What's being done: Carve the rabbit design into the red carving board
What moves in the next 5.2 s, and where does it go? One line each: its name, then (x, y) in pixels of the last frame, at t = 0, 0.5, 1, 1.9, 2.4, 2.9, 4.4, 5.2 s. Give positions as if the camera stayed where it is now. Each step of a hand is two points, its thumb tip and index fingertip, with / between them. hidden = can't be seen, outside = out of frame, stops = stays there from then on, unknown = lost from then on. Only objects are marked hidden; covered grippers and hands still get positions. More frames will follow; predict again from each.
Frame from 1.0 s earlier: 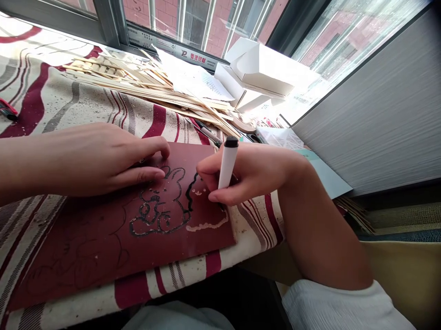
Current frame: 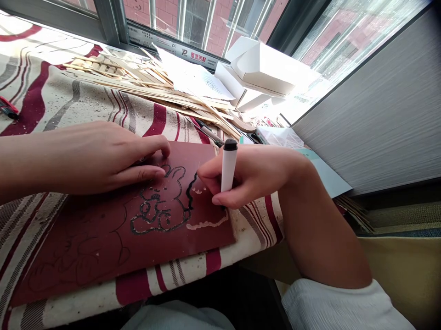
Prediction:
white marker with black end: (228, 169) (228, 171) (230, 169) (228, 178) (228, 175) (227, 178) stops
left hand: (162, 169)/(155, 163) (162, 168)/(154, 163) (162, 167)/(154, 164) (163, 165)/(153, 164) (163, 168)/(152, 163) (164, 167)/(154, 162) (163, 163)/(154, 163) (167, 155)/(153, 163)
right hand: (214, 198)/(233, 189) (216, 202)/(235, 190) (215, 200)/(235, 189) (215, 210)/(236, 200) (215, 210)/(234, 200) (216, 210)/(236, 199) (210, 214)/(233, 198) (209, 215)/(235, 195)

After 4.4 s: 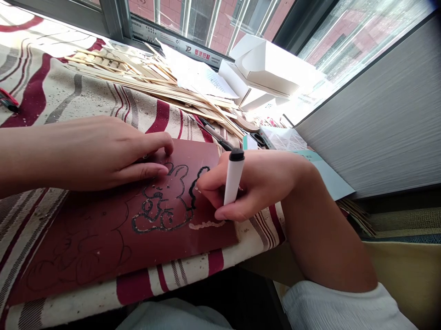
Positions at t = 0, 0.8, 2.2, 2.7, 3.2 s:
left hand: (166, 161)/(156, 160) (171, 152)/(156, 161) (166, 154)/(155, 161) (172, 152)/(156, 160) (172, 152)/(156, 159)
right hand: (214, 214)/(238, 199) (213, 215)/(241, 195) (208, 223)/(239, 201) stops

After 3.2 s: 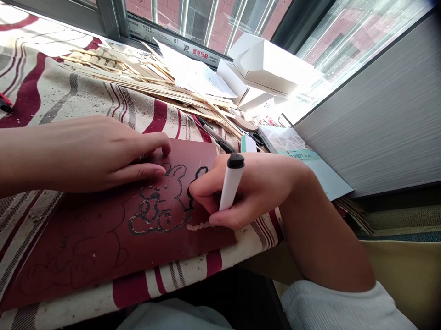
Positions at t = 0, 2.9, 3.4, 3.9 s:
right hand: (207, 221)/(236, 201) (197, 218)/(229, 201) (194, 219)/(227, 204) (192, 217)/(223, 206)

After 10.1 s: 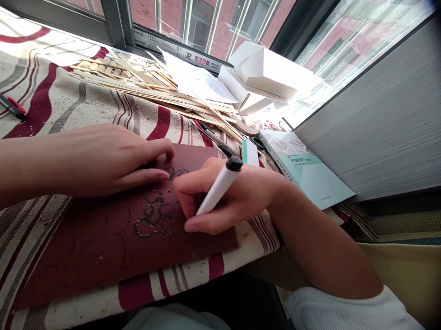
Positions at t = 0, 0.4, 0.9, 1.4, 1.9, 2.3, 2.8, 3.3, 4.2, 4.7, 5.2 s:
white marker with black end: (218, 189) (219, 190) (220, 190) (244, 166) (236, 157) (223, 172) (220, 166) (220, 164) (222, 159) stops
right hand: (181, 224)/(205, 217) (184, 226)/(213, 218) (189, 230)/(217, 214) (193, 213)/(219, 207) (191, 197)/(214, 190) (186, 212)/(207, 203) (187, 198)/(208, 193) (186, 192)/(206, 189) (192, 183)/(213, 180) stops

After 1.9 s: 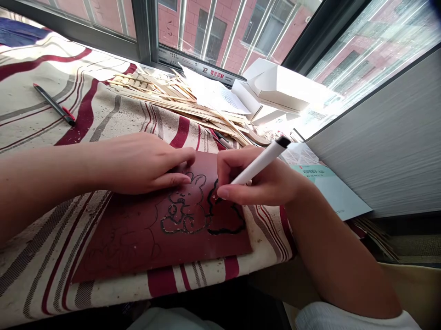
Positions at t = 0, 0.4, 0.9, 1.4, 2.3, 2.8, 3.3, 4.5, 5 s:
white marker with black end: (256, 166) (242, 179) (240, 173) (240, 171) (241, 166) (241, 165) (242, 165) (243, 165) (247, 164)
right hand: (214, 199)/(234, 194) (208, 212)/(226, 206) (208, 200)/(228, 197) (207, 195)/(226, 193) (213, 187)/(231, 186) (212, 186)/(232, 185) (213, 186)/(232, 185) (214, 185)/(234, 184) (223, 186)/(241, 185)

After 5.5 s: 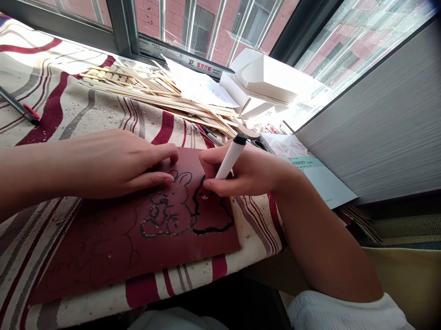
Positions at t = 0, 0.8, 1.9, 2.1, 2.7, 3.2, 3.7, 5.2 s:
right hand: (207, 183)/(224, 182) (206, 182)/(225, 181) (206, 182)/(225, 182) (205, 181)/(224, 181) (201, 186)/(220, 182) (201, 184)/(223, 180) (197, 187)/(220, 183) (202, 184)/(224, 181)

